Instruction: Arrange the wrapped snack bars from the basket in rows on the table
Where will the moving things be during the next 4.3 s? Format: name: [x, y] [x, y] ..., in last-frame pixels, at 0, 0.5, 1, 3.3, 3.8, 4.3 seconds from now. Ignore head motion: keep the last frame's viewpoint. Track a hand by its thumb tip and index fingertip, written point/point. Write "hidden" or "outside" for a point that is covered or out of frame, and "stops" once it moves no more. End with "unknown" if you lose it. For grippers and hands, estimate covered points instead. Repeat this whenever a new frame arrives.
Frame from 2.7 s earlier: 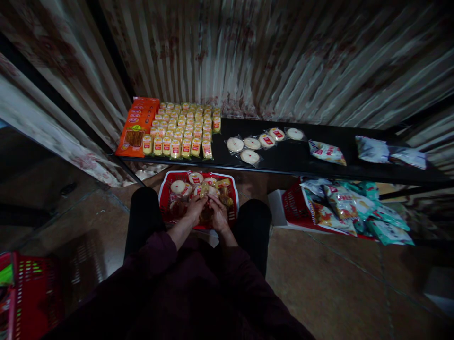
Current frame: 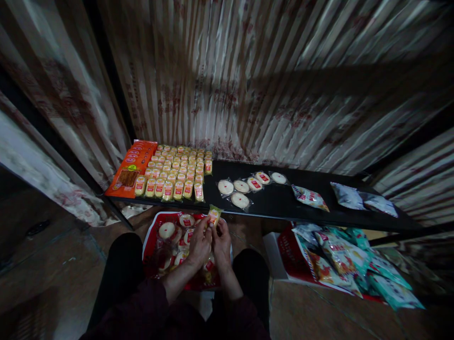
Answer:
yellow wrapped snack bar with red label: [214, 217] [214, 193] [214, 176] [209, 168] stops
left hand: [211, 228]/[212, 219] [213, 208]/[216, 199] [214, 186]/[214, 181] unknown
right hand: [212, 224]/[215, 217] [215, 200]/[219, 193] [216, 181]/[219, 176] [209, 179]/[207, 171] [210, 174]/[209, 166] [207, 183]/[206, 173]

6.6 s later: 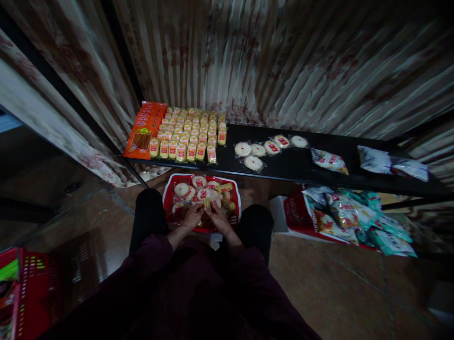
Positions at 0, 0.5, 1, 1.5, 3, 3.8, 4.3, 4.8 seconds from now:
yellow wrapped snack bar with red label: [207, 205] [207, 201] [209, 199] [209, 198] [205, 199] [202, 199] [205, 195] [210, 197]
left hand: [202, 210]/[205, 206] [202, 209]/[204, 199] [203, 207]/[205, 197] [203, 205]/[207, 197] [204, 203]/[203, 199] [201, 204]/[200, 200] [205, 203]/[204, 196] [206, 206]/[208, 197]

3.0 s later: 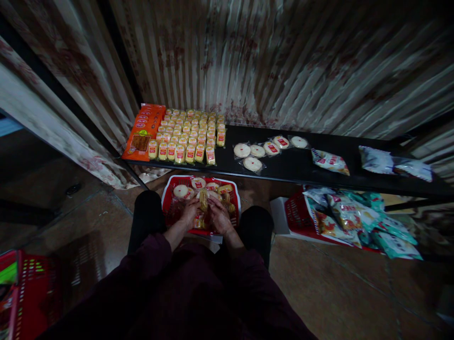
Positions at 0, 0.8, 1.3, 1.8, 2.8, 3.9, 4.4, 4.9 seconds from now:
yellow wrapped snack bar with red label: [204, 200] [200, 201] [204, 197] [209, 199] [220, 194] [229, 152] [226, 144] [225, 140]
left hand: [203, 205]/[202, 201] [200, 206]/[199, 201] [204, 205]/[203, 198] [205, 208]/[207, 199] [214, 205]/[218, 197] [223, 168]/[227, 159] [227, 153]/[228, 147] [228, 146]/[231, 144]

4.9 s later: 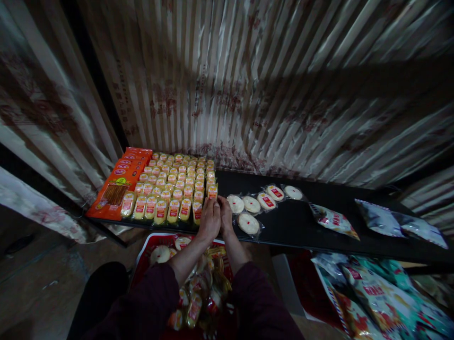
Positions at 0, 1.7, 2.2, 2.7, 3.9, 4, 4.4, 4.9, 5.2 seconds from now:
left hand: [215, 205]/[220, 200] [220, 205]/[222, 196] [219, 212]/[216, 201] [212, 220]/[212, 210] [205, 226]/[211, 219] [202, 229]/[207, 221] [201, 231]/[205, 223] [198, 230]/[205, 220] [196, 232]/[205, 221]
right hand: [216, 203]/[214, 197] [206, 205]/[203, 194] unknown

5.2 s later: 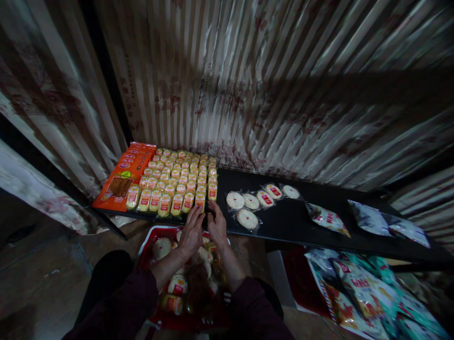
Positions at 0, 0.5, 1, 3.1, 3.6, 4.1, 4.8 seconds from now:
left hand: [199, 225]/[207, 214] [195, 253]/[206, 241] unknown
right hand: [210, 215]/[209, 201] [208, 239]/[204, 226] [193, 279]/[186, 270] [195, 276]/[198, 267] unknown

